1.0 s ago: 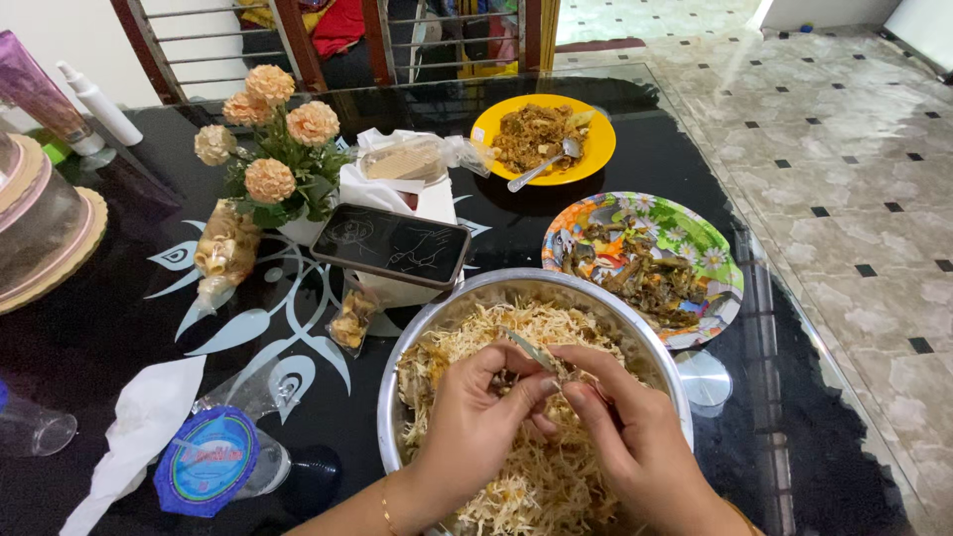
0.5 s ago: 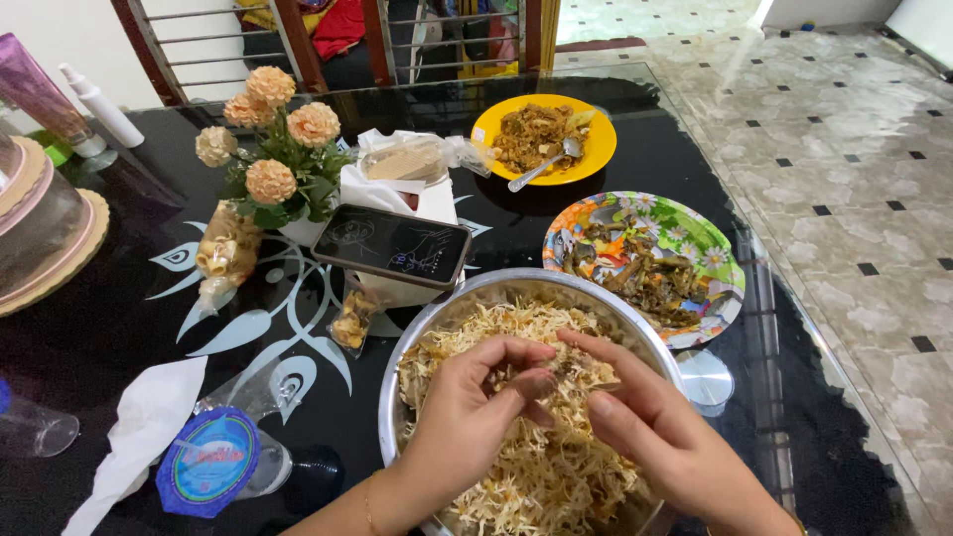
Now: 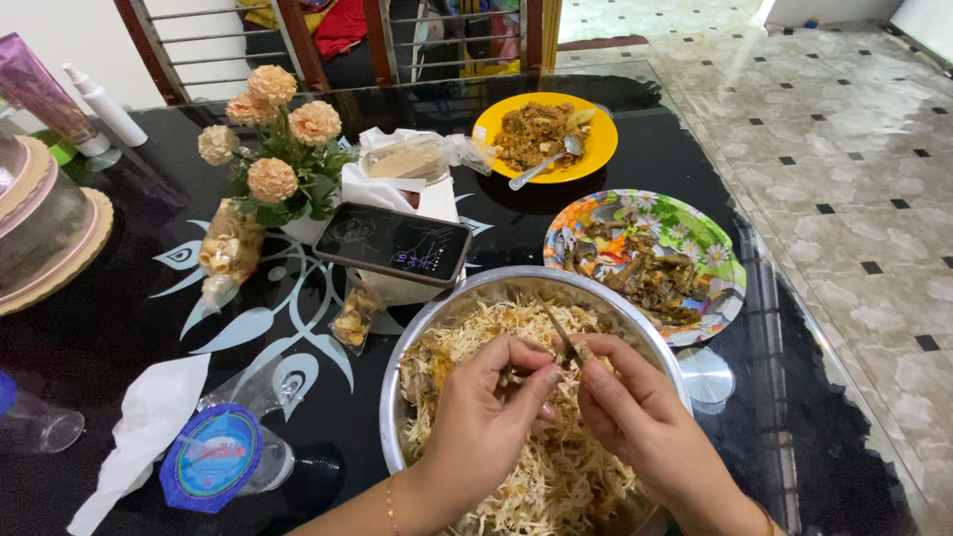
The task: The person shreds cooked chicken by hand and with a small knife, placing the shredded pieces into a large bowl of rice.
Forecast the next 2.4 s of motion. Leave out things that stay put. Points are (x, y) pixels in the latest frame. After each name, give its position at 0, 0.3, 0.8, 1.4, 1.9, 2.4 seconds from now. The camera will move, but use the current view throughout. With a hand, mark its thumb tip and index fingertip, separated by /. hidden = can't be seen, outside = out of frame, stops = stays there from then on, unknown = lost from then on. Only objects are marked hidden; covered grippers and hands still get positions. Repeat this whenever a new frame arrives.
thin bony chicken piece: (567, 344) (573, 343) (549, 369) (577, 345) (562, 365) (566, 372)
right hand: (592, 373)/(567, 351) (601, 367)/(575, 352) (574, 406)/(552, 362) (606, 372)/(578, 345) (598, 403)/(565, 361) (600, 404)/(565, 347)

